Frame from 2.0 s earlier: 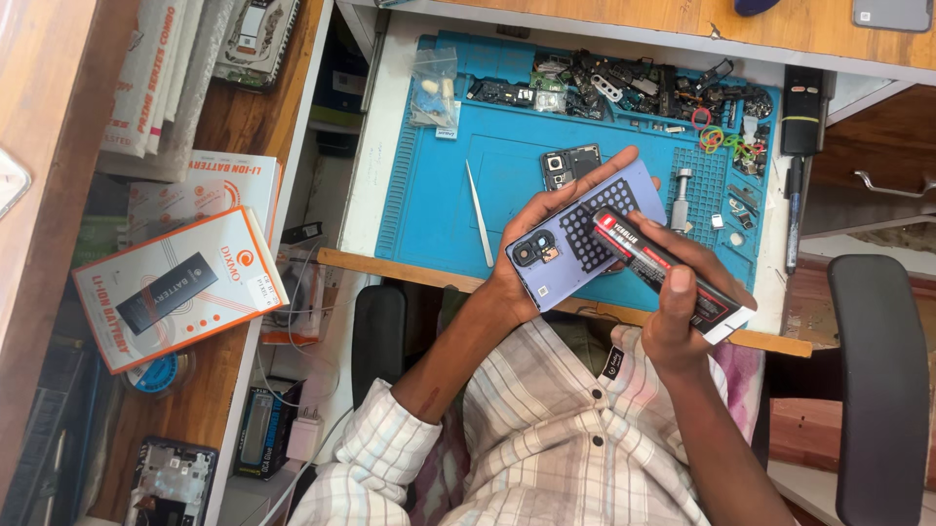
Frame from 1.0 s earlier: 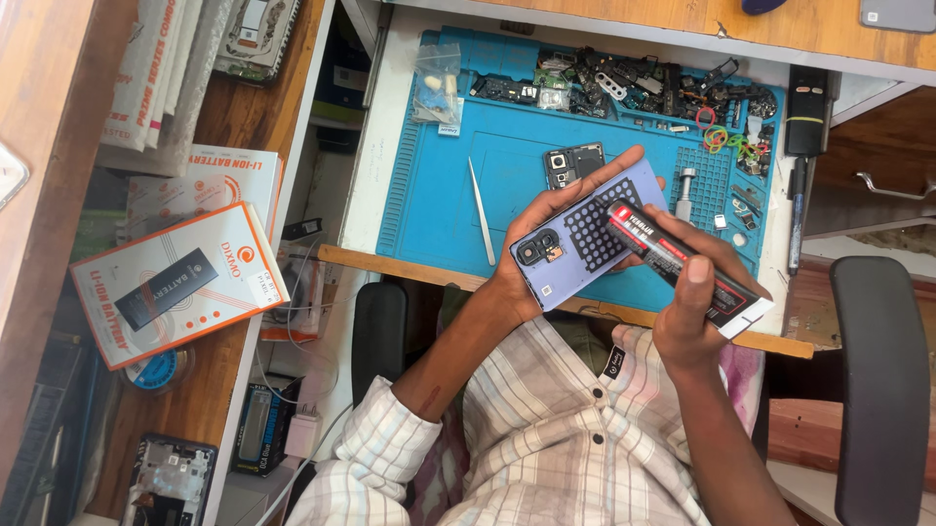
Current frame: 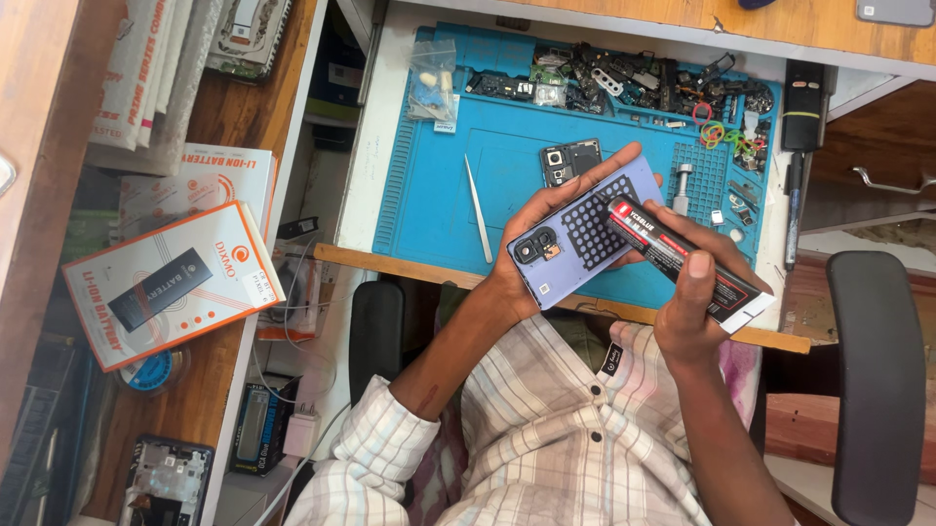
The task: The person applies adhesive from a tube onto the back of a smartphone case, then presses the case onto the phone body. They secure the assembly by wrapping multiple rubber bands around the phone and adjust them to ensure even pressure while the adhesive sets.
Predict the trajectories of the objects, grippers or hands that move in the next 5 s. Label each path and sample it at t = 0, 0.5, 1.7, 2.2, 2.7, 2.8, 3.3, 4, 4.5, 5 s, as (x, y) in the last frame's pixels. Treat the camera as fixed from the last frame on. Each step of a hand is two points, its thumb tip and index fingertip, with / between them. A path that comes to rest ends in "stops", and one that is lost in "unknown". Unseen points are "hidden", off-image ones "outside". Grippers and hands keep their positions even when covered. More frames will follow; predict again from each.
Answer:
lavender phone back cover: (585, 232) (583, 233) (589, 236) (590, 236) (593, 238) (592, 238) (592, 239) (592, 238) (580, 240) (596, 251)
black and red adhesive tube: (684, 260) (693, 255) (713, 250) (714, 251) (735, 240) (731, 242) (731, 245) (735, 239) (769, 230) (701, 258)
left hand: (572, 178)/(627, 153) (572, 178)/(628, 152) (576, 184)/(634, 159) (577, 184)/(634, 158) (580, 186)/(638, 163) (580, 186)/(638, 163) (579, 186)/(635, 165) (579, 185)/(636, 162) (550, 170)/(583, 139) (571, 170)/(644, 152)
right hand: (698, 253)/(667, 224) (706, 249)/(676, 215) (726, 243)/(699, 214) (729, 243)/(702, 212) (757, 230)/(725, 200) (750, 237)/(713, 210) (747, 239)/(718, 204) (750, 234)/(721, 203) (835, 230)/(776, 195) (721, 261)/(692, 212)

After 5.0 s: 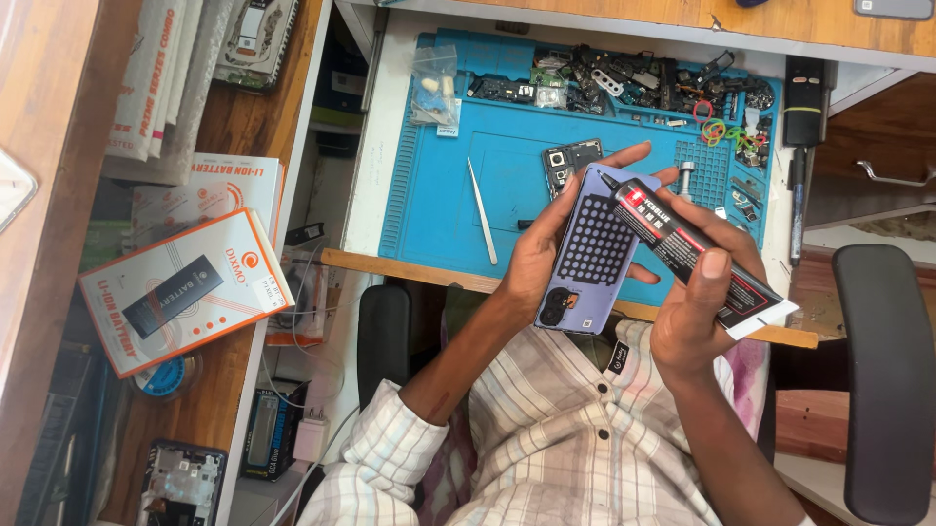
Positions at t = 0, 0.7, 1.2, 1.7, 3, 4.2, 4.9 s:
right hand: (717, 257)/(688, 209) (702, 259)/(677, 213) (713, 261)/(687, 221) (725, 259)/(699, 215) (726, 258)/(694, 216) (721, 245)/(689, 211) (730, 241)/(693, 210)

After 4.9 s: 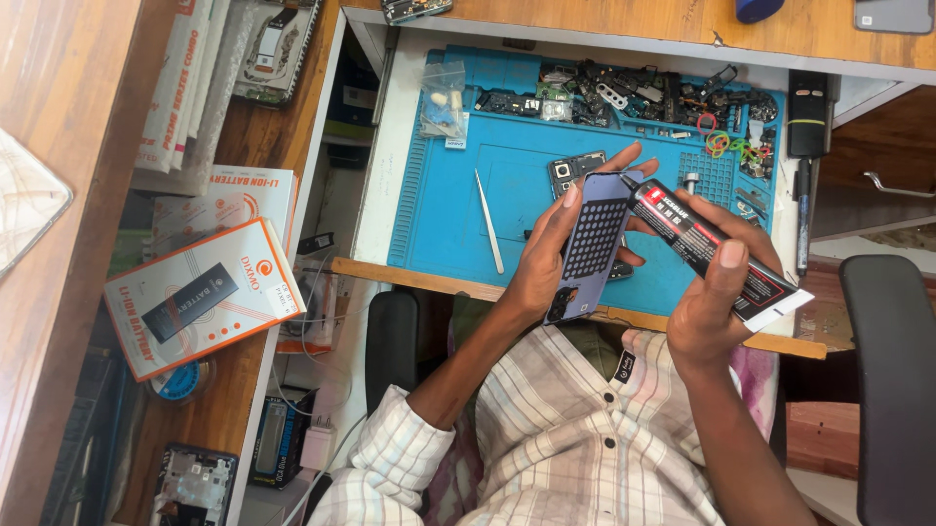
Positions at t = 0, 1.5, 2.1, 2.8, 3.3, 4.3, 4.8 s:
lavender phone back cover: (591, 247) (577, 153) (581, 175) (645, 182) (653, 215) (620, 209) (617, 212)
black and red adhesive tube: (717, 250) (789, 194) (743, 179) (811, 153) (817, 167) (657, 229) (654, 231)
left hand: (568, 182)/(634, 147) (520, 92)/(581, 55) (483, 153)/(555, 81) (528, 211)/(533, 97) (585, 133)/(694, 122) (601, 154)/(689, 151) (593, 156)/(681, 152)
right hand: (735, 246)/(698, 216) (851, 200)/(785, 155) (803, 206)/(759, 163) (873, 188)/(820, 133) (902, 189)/(821, 162) (647, 221)/(633, 184) (643, 221)/(625, 189)

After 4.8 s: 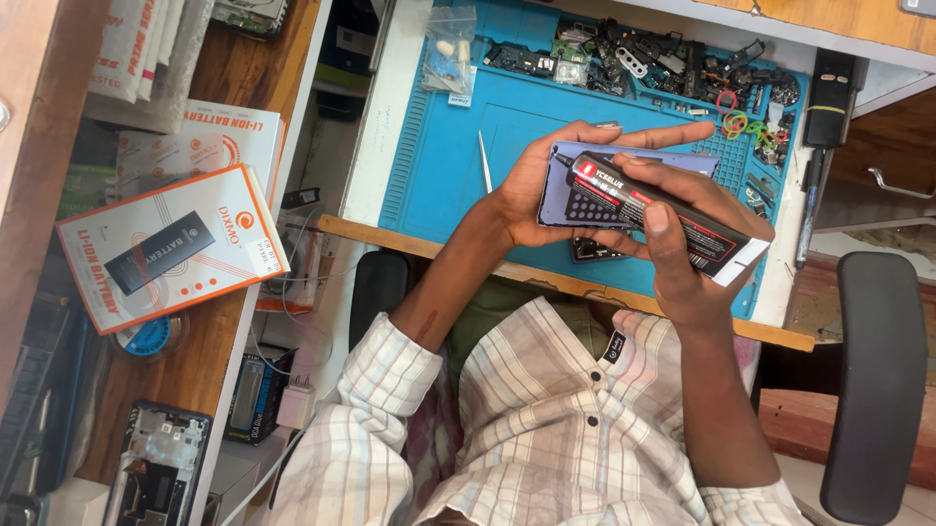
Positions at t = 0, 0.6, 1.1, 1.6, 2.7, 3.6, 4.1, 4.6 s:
lavender phone back cover: (626, 190) (627, 188) (628, 187) (630, 189) (623, 160) (625, 153) stops
left hand: (607, 127)/(699, 132) (611, 122)/(695, 131) (612, 123)/(696, 133) (616, 122)/(699, 132) (596, 117)/(674, 86) (584, 85)/(670, 80) (581, 82)/(670, 73) (578, 86)/(664, 73)
right hand: (656, 200)/(638, 166) (662, 201)/(639, 171) (663, 198)/(643, 164) (666, 199)/(649, 162) (652, 205)/(642, 169) (645, 209)/(633, 174) (678, 197)/(661, 170) (664, 203)/(649, 178)

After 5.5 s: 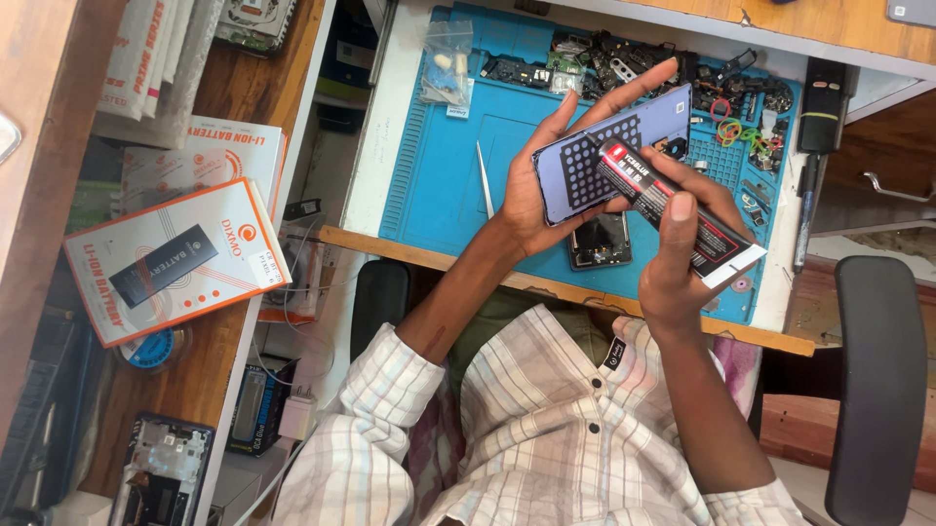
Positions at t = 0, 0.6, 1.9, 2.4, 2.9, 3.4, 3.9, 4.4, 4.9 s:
black and red adhesive tube: (677, 210) (654, 219) (668, 213) (679, 210) (681, 211) (693, 207) (695, 207) (700, 202) (703, 201)
right hand: (681, 195)/(666, 164) (654, 213)/(641, 175) (669, 207)/(654, 179) (680, 204)/(670, 170) (684, 203)/(668, 174) (697, 196)/(683, 164) (699, 195)/(686, 163) (702, 194)/(689, 163) (707, 192)/(693, 161)

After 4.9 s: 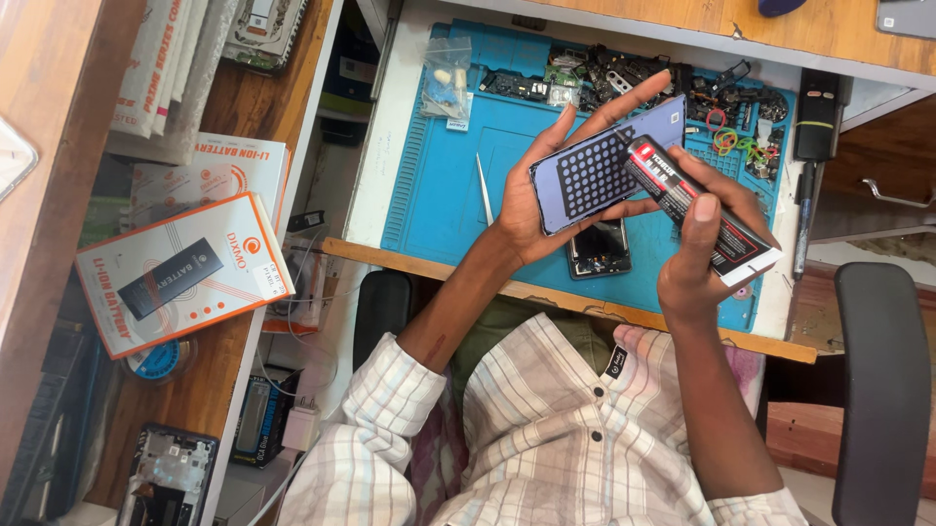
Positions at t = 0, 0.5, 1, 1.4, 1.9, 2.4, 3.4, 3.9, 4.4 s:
black and red adhesive tube: (701, 207) (715, 205) (721, 203) (718, 205) (727, 201) (723, 203) (746, 194) stops
right hand: (704, 199)/(690, 168) (718, 194)/(704, 163) (726, 195)/(714, 160) (725, 194)/(712, 162) (736, 190)/(720, 160) (730, 191)/(716, 161) (756, 182)/(744, 152) stops

